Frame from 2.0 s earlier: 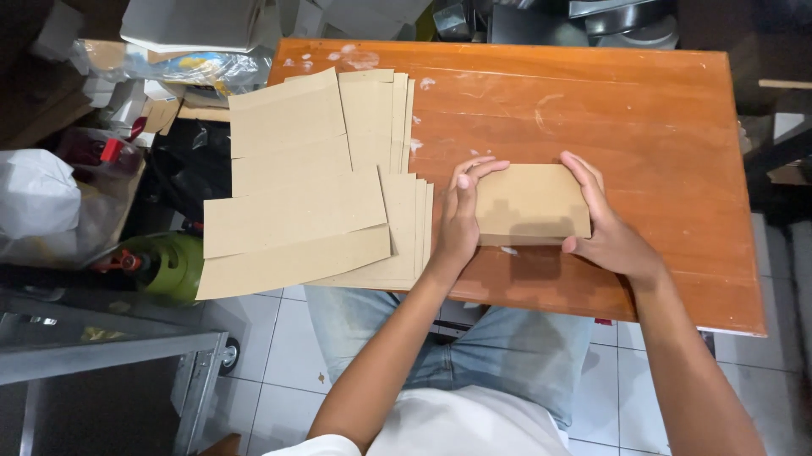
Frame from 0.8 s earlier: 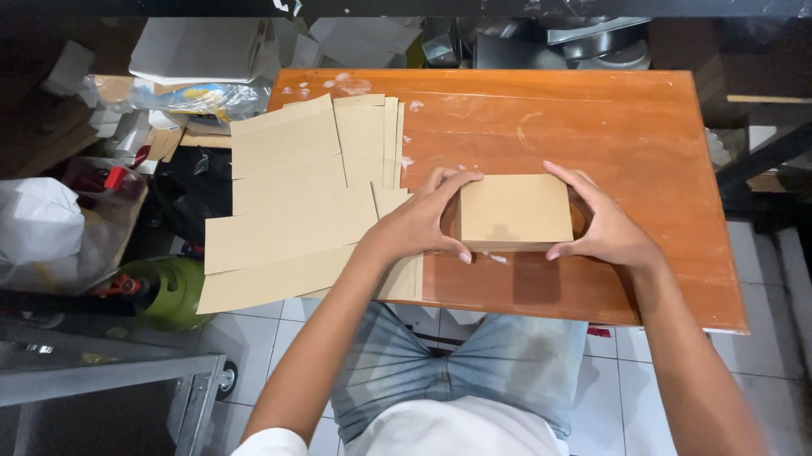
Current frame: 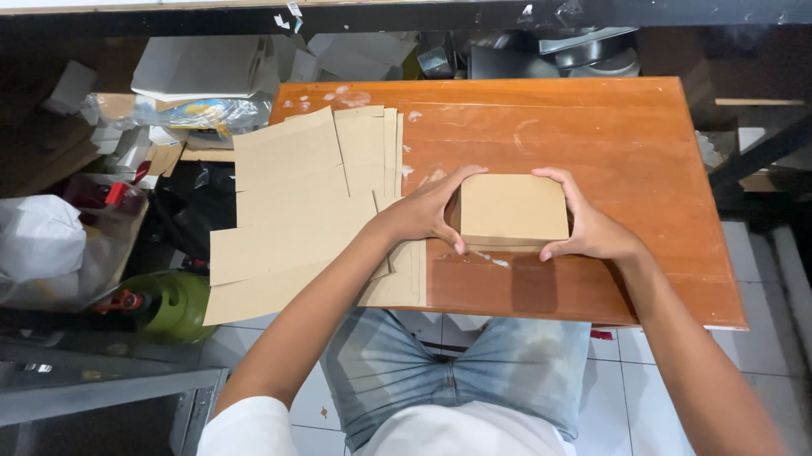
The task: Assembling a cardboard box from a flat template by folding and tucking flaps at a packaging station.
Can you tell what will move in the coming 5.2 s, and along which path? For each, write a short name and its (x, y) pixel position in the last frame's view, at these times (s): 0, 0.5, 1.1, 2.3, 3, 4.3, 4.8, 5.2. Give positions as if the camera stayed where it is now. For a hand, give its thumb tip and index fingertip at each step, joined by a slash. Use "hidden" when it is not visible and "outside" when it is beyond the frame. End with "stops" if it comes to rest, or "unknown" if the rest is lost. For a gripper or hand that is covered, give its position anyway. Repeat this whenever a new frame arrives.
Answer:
brown cardboard box with folding flaps: (514, 212) (511, 207) (524, 223) (512, 191) (530, 191) (537, 197) (533, 207) (534, 207)
left hand: (472, 262)/(487, 171) (466, 258)/(472, 157) (485, 194)/(474, 181) (491, 287)/(488, 275) (477, 290)/(477, 253) (469, 138)/(475, 124) (502, 125)/(499, 109) (495, 119)/(506, 103)
right hand: (536, 266)/(535, 171) (571, 274)/(606, 168) (571, 204)/(562, 175) (506, 290)/(498, 254) (542, 290)/(545, 245) (532, 220)/(528, 221) (510, 105)/(494, 94) (504, 103)/(502, 94)

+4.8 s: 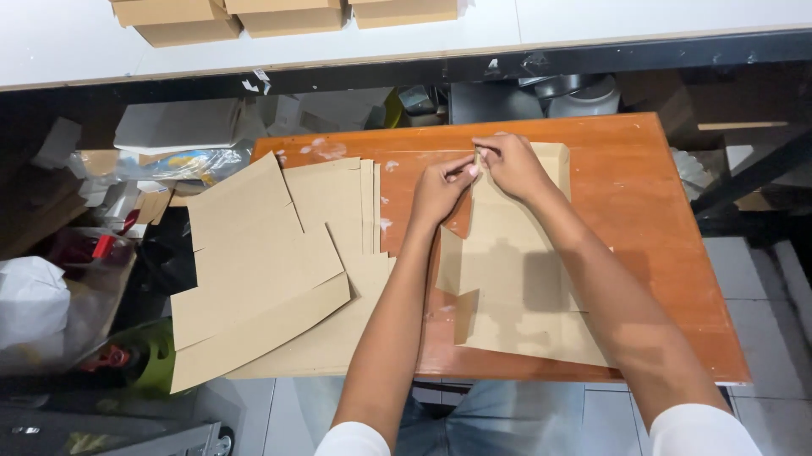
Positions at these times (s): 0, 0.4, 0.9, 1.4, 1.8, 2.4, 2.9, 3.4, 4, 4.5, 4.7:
brown cardboard box with folding flaps: (518, 253) (519, 257) (533, 268) (548, 263) (551, 267) (548, 271) (549, 268) (550, 267) (551, 264) (547, 267) (529, 263)
left hand: (479, 172)/(476, 155) (472, 167)/(481, 151) (482, 184)/(493, 154) (484, 187)/(501, 182) (495, 187)/(502, 180) (499, 190)/(502, 182) (511, 200)/(499, 179) (514, 212)/(504, 177) (499, 219)/(503, 182) (473, 301)/(483, 272) (488, 326)/(482, 272)
right hand: (487, 150)/(471, 140) (479, 151)/(478, 141) (490, 185)/(491, 148) (490, 204)/(493, 196) (509, 218)/(502, 207) (500, 245)/(478, 248) (495, 255)/(475, 248) (520, 257)/(498, 252) (528, 274)/(489, 266) (521, 327)/(509, 296) (499, 326)/(488, 302)

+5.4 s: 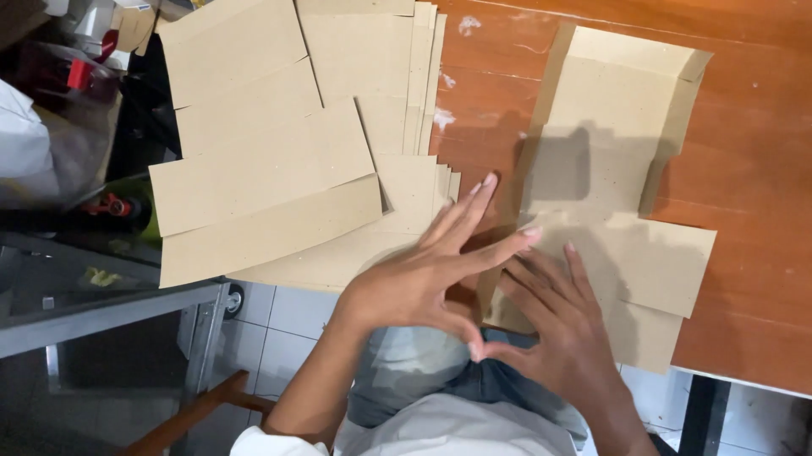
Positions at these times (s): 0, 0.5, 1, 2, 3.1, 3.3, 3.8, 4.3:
brown cardboard box with folding flaps: (596, 203) (606, 204) (599, 195) (592, 191) (585, 188) (583, 188) (583, 200) (587, 206)
left hand: (487, 359)/(533, 236) (498, 243)/(511, 210) (503, 331)/(519, 216) (519, 298)/(544, 218) (522, 303)/(536, 240) (521, 311)/(535, 250) (521, 306)/(549, 229) (496, 284)/(547, 213)
right hand: (475, 350)/(498, 279) (478, 315)/(498, 321) (533, 282)/(564, 312) (714, 294)/(737, 288) (655, 298)/(717, 261) (693, 302)/(737, 257) (701, 316)/(776, 312) (685, 327)/(725, 346)

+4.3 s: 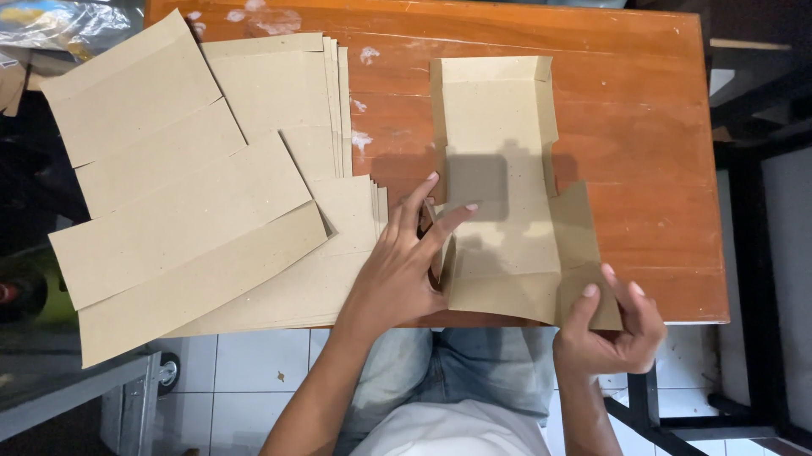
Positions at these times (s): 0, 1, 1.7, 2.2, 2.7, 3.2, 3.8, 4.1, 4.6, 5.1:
brown cardboard box with folding flaps: (505, 196) (513, 204) (492, 196) (496, 197) (504, 180) (503, 178) (500, 188) (514, 186) (528, 211) (519, 217)
left hand: (443, 282)/(473, 208) (474, 313)/(483, 232) (439, 296)/(471, 230) (455, 293)/(473, 223) (457, 283)/(466, 203) (468, 291)/(441, 176) (485, 287)/(435, 154) (480, 293)/(439, 147) (478, 268)/(430, 151) (459, 208)/(447, 191)
right hand: (601, 284)/(632, 291) (610, 256)/(614, 239) (566, 299)/(593, 233) (578, 284)/(619, 257) (595, 260)/(609, 207) (567, 237)/(585, 201) (562, 246)/(554, 185) (567, 225)/(589, 176) (589, 190)/(573, 189) (576, 200)/(555, 179)

